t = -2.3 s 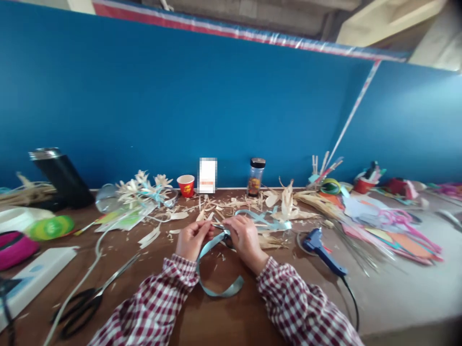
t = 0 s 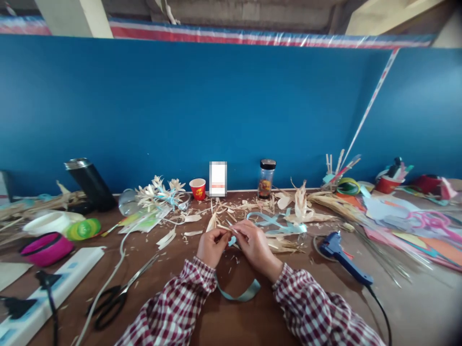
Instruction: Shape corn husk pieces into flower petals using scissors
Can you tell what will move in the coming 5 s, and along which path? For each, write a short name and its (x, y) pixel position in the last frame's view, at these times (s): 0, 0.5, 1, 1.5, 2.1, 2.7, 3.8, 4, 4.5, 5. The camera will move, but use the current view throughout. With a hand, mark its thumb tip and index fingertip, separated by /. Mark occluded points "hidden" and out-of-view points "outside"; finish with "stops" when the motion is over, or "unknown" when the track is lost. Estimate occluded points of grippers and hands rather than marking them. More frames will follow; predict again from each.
thin wooden stick: (226, 228) (244, 210) (226, 229) (242, 211) (228, 227) (232, 226) (230, 226) (228, 224) (225, 231) (224, 232)
small corn husk petal: hidden (226, 223) (232, 232) (224, 222) (234, 233) (229, 232) (225, 231) (223, 228) (228, 229) (231, 231)
left hand: (232, 234)/(233, 236) (227, 228)/(228, 234) (235, 235)/(235, 241) (226, 227)/(226, 233) (235, 236)/(233, 244) (231, 234)/(232, 237) (225, 228)/(226, 234) (229, 230)/(227, 230) (234, 235)/(227, 226) (235, 237)/(234, 241)
right hand: (236, 231)/(228, 230) (253, 215)/(248, 209) (234, 230)/(228, 230) (249, 216)/(246, 209) (237, 225)/(234, 231) (236, 230)/(234, 228) (235, 231)/(232, 233) (240, 226)/(232, 223) (233, 233)/(227, 236) (233, 233)/(227, 235)

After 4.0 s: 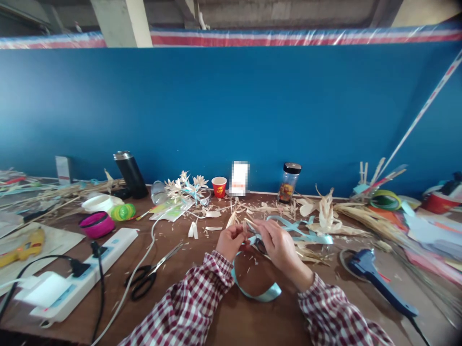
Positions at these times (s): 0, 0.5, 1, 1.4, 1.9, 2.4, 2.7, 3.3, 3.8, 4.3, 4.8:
thin wooden stick: (250, 223) (247, 230) (246, 231) (251, 225) (249, 225) (244, 229) (249, 225) (245, 228) (267, 210) (247, 228) (262, 217)
small corn husk petal: (245, 227) (249, 228) (252, 231) (254, 233) (252, 232) (253, 231) (253, 231) (249, 225) (246, 220) (251, 232) (253, 234)
left hand: (251, 229)/(248, 229) (256, 235)/(248, 226) (257, 237)/(255, 241) (259, 236)/(255, 242) (250, 228)/(248, 229) (253, 235)/(252, 238) (258, 236)/(255, 242) (255, 233)/(253, 238) (249, 228)/(248, 233) (257, 236)/(254, 241) (257, 238)/(253, 243)
right hand: (263, 227)/(254, 223) (255, 233)/(249, 235) (255, 233)/(248, 234) (264, 225)/(258, 226) (258, 228)/(255, 220) (254, 232)/(248, 229) (259, 227)/(253, 230) (254, 231)/(249, 237) (273, 217)/(268, 215) (256, 230)/(252, 234) (260, 228)/(260, 229)

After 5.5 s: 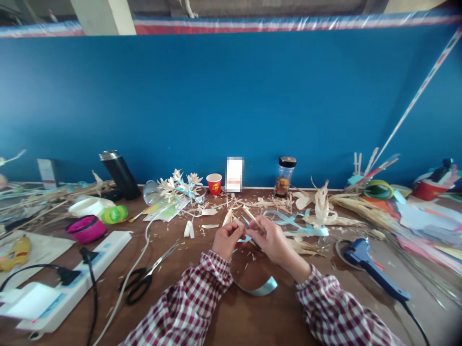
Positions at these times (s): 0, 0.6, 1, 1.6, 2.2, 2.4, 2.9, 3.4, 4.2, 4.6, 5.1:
thin wooden stick: (249, 213) (241, 226) (242, 227) (241, 228) (260, 212) (250, 220) (249, 223) (248, 225) (246, 223) (243, 225) (245, 220)
small corn husk petal: (240, 223) hidden hidden hidden (225, 224) (188, 226) (191, 229) stops
small corn husk petal: (210, 226) (210, 226) (210, 226) (210, 226) (210, 226) (210, 226) (210, 226) (210, 226) (253, 223) (248, 228) (241, 226)
left hand: (246, 226)/(245, 231) (249, 232)/(249, 234) (250, 232)/(249, 238) (248, 231)/(247, 237) (221, 232)/(222, 234) (185, 227)/(187, 225) (179, 225)/(182, 232) (204, 227)/(209, 229) (251, 228)/(249, 231) (253, 232)/(249, 235) (246, 225)/(244, 229)
right hand: (251, 228)/(251, 228) (250, 230)/(247, 230) (251, 229)/(246, 230) (249, 230)/(243, 230) (268, 218)/(265, 217) (260, 225)/(256, 224) (259, 227)/(254, 227) (257, 229)/(252, 230) (253, 227)/(248, 225) (253, 227)/(247, 229) (255, 224)/(253, 215)

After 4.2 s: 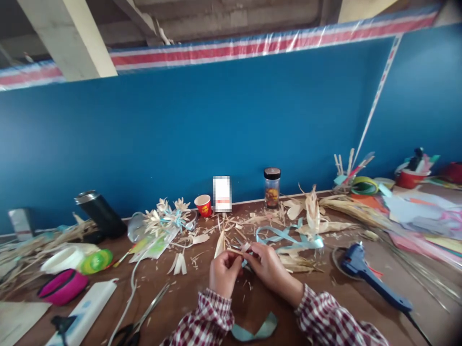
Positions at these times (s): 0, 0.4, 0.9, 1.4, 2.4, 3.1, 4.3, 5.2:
thin wooden stick: (237, 251) (235, 253) (235, 249) (236, 251) (245, 244) (235, 248) (242, 241) (233, 258)
small corn husk petal: (245, 248) (240, 255) (232, 255) (241, 258) (239, 255) (228, 252) (244, 256) (240, 262)
left hand: (243, 255)/(242, 259) (245, 260)/(243, 263) (237, 254)/(236, 258) (246, 262)/(242, 266) (240, 258)/(237, 264) (238, 254)/(236, 260) (245, 262)/(243, 271) (243, 262)/(244, 270)
right hand: (245, 254)/(240, 253) (245, 254)/(240, 257) (245, 252)/(243, 240) (248, 250)/(245, 256) (244, 258)/(245, 248) (244, 255)/(243, 262) (255, 242)/(251, 246) (242, 259)/(237, 263)

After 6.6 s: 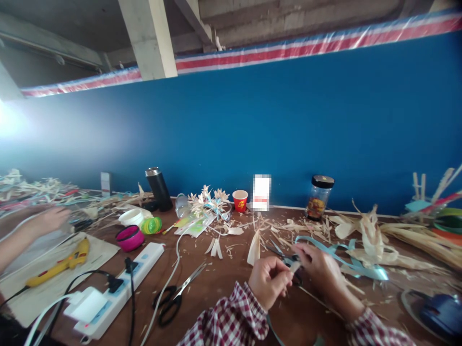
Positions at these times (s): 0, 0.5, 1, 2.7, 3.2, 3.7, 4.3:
thin wooden stick: (288, 244) (291, 241) (286, 247) (287, 254) stops
small corn husk petal: (295, 266) (269, 246) (265, 244) (256, 241) (247, 234) (251, 237) (256, 241)
left hand: (294, 269)/(289, 276) (268, 250)/(270, 255) (264, 248)/(267, 253) (258, 244)/(257, 246) (250, 239)/(251, 241) (278, 257)/(286, 261) (252, 243)/(253, 241)
right hand: (297, 248)/(293, 249) (300, 250)/(294, 243) (296, 252)/(291, 251) (274, 299)/(260, 292) (278, 282)/(266, 268) (272, 290)/(263, 286) outside

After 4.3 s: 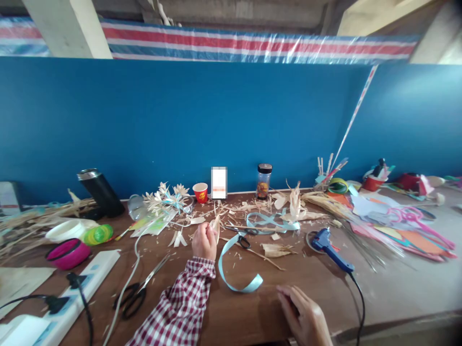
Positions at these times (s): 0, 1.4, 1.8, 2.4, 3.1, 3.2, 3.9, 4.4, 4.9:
small corn husk petal: (183, 239) (183, 239) (183, 239) (183, 239) (183, 239) (183, 239) (194, 230) (202, 223) (203, 224)
small corn husk petal: (214, 224) hidden hidden hidden (216, 237) (215, 238) (191, 222) (201, 226) (203, 230)
left hand: (210, 227)/(211, 225) (213, 232)/(216, 231) (218, 234)/(222, 234) (216, 231)/(220, 228) (205, 237)/(211, 233) (205, 239)/(211, 235) (189, 225)/(192, 224) (202, 226)/(202, 226) (203, 227)/(205, 232)
right hand: (285, 296)/(277, 292) (246, 218)/(247, 222) unknown

